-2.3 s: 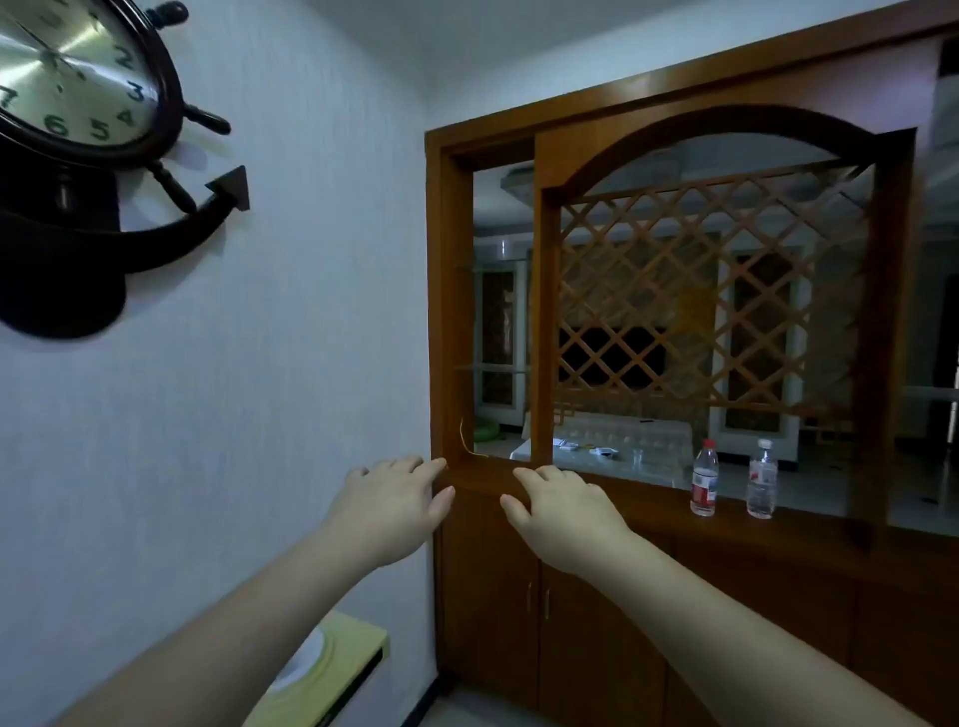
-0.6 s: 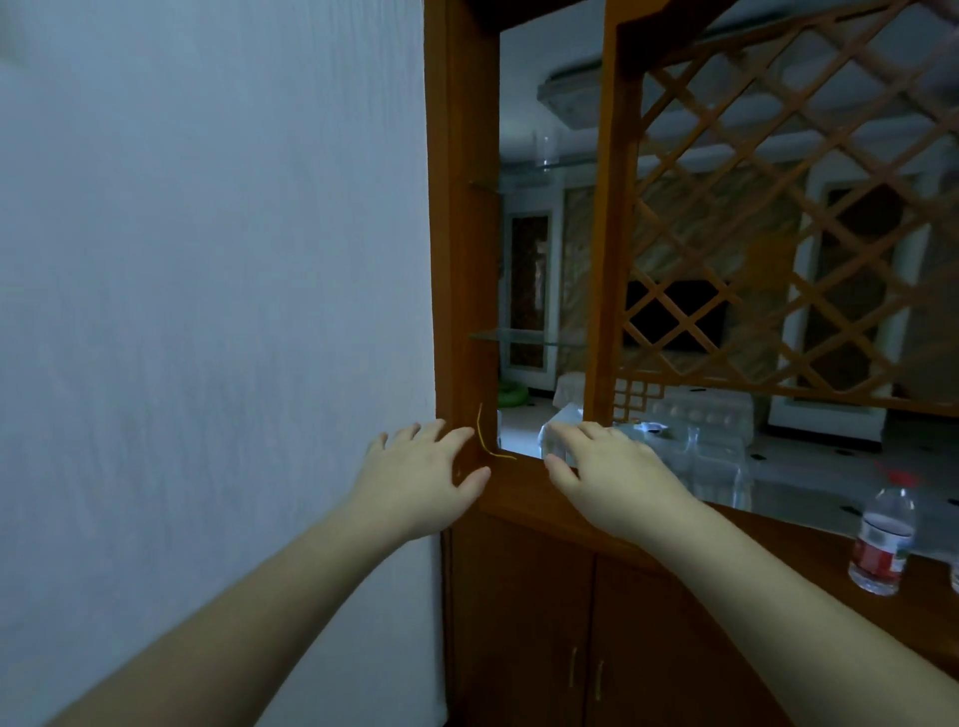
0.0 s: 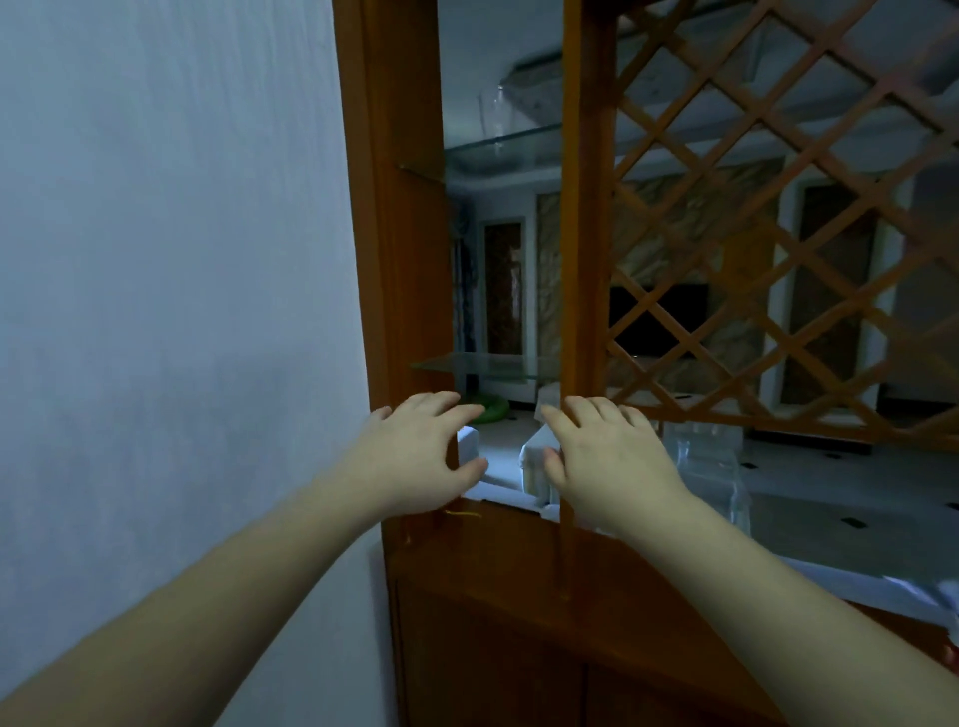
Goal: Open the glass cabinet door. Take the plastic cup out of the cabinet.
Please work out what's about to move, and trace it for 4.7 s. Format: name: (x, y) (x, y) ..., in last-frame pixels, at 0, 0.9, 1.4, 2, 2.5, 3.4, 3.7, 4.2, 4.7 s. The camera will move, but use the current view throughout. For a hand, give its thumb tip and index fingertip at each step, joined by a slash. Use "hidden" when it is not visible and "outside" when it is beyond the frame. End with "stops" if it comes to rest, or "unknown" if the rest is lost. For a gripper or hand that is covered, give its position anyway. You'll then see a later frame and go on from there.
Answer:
clear plastic cup: (499, 115) (499, 115) (499, 115) (499, 115) (499, 116) (427, 116) (430, 144) (528, 194) (760, 189)
left hand: (488, 453)/(483, 394) (440, 310)/(444, 280) (447, 238)/(451, 203) (479, 161)/(461, 114) (470, 154)/(449, 101) (422, 138)/(420, 133) (426, 175)/(430, 167) (519, 222)/(526, 213) (743, 229)/(749, 215)
right hand: (542, 440)/(543, 394) (463, 280)/(469, 257) (460, 198)/(465, 179) (484, 104)/(500, 54) (466, 102)/(517, 95) (402, 95)/(428, 99) (409, 116)/(425, 127) (496, 153)/(529, 163) (730, 129)/(758, 146)

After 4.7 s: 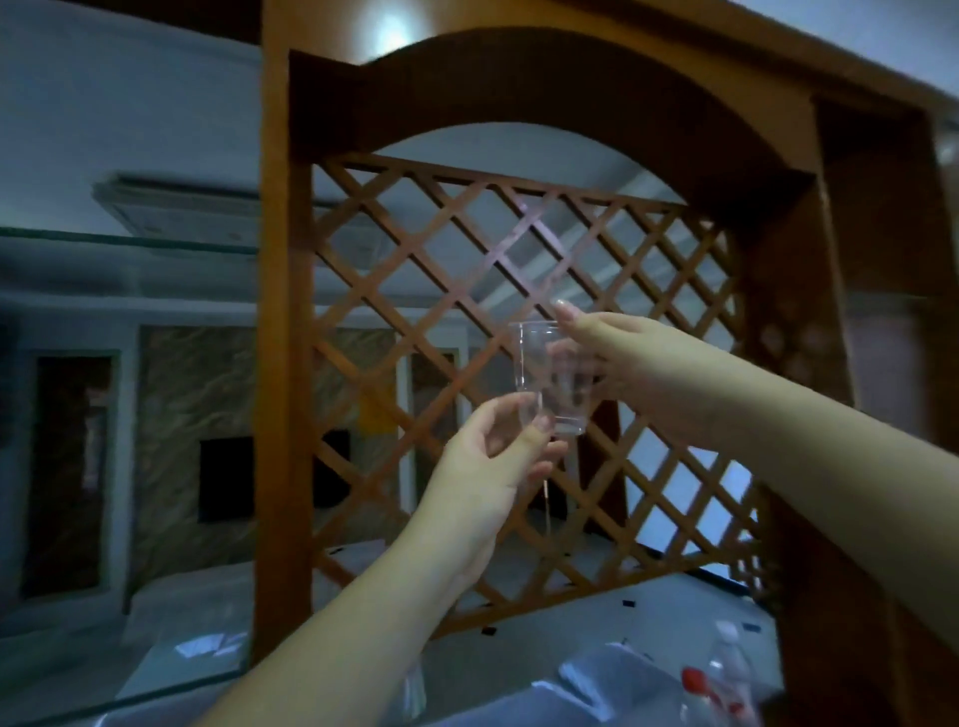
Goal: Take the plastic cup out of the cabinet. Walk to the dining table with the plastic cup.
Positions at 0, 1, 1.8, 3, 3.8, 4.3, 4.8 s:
clear plastic cup: (553, 376) outside hidden hidden hidden hidden hidden
left hand: (548, 421)/(541, 403) outside unknown
right hand: (554, 309)/(540, 330) outside unknown

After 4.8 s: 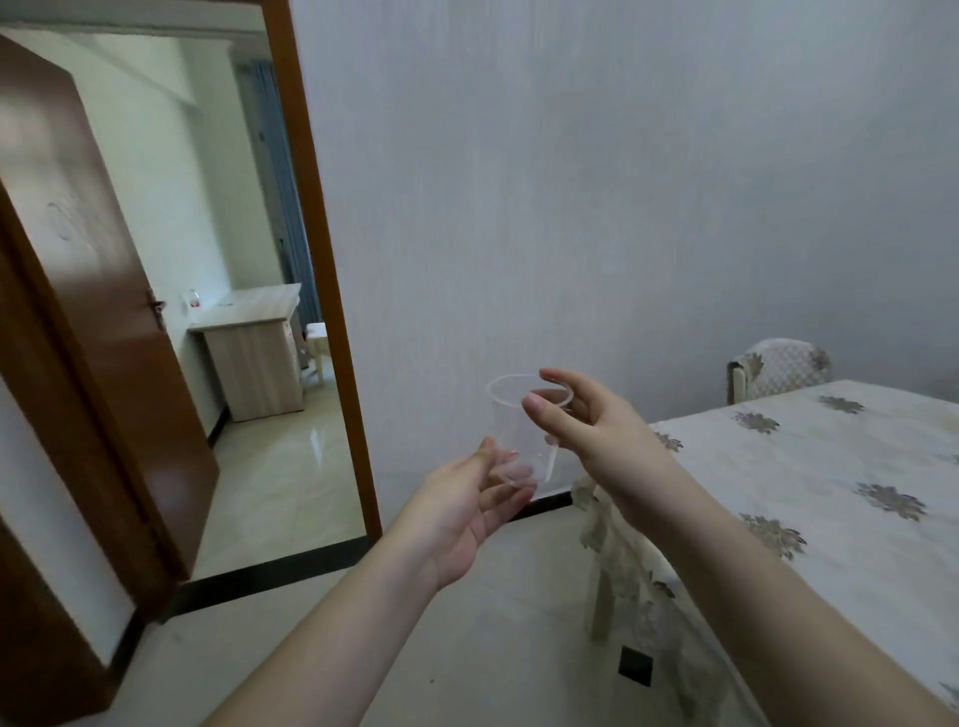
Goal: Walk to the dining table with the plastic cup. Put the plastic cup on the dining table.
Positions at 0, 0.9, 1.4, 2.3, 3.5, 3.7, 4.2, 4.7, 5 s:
clear plastic cup: (527, 429) (441, 326) (466, 305) (511, 283) (659, 298) (682, 308) (718, 338) (709, 387) (702, 409)
left hand: (492, 439)/(519, 461) (425, 332)/(439, 346) (455, 310)/(466, 323) (504, 287)/(511, 297) (656, 304)/(659, 309) (681, 313)/(683, 323) (720, 347)/(720, 356) (719, 392)/(712, 402) (707, 415)/(704, 421)
right hand: (529, 401)/(533, 366) (434, 305)/(443, 300) (460, 286)/(470, 283) (505, 271)/(516, 267) (650, 286)/(672, 284) (671, 290)/(697, 294) (708, 323)/(729, 323) (699, 370)/(721, 377) (693, 389)/(715, 402)

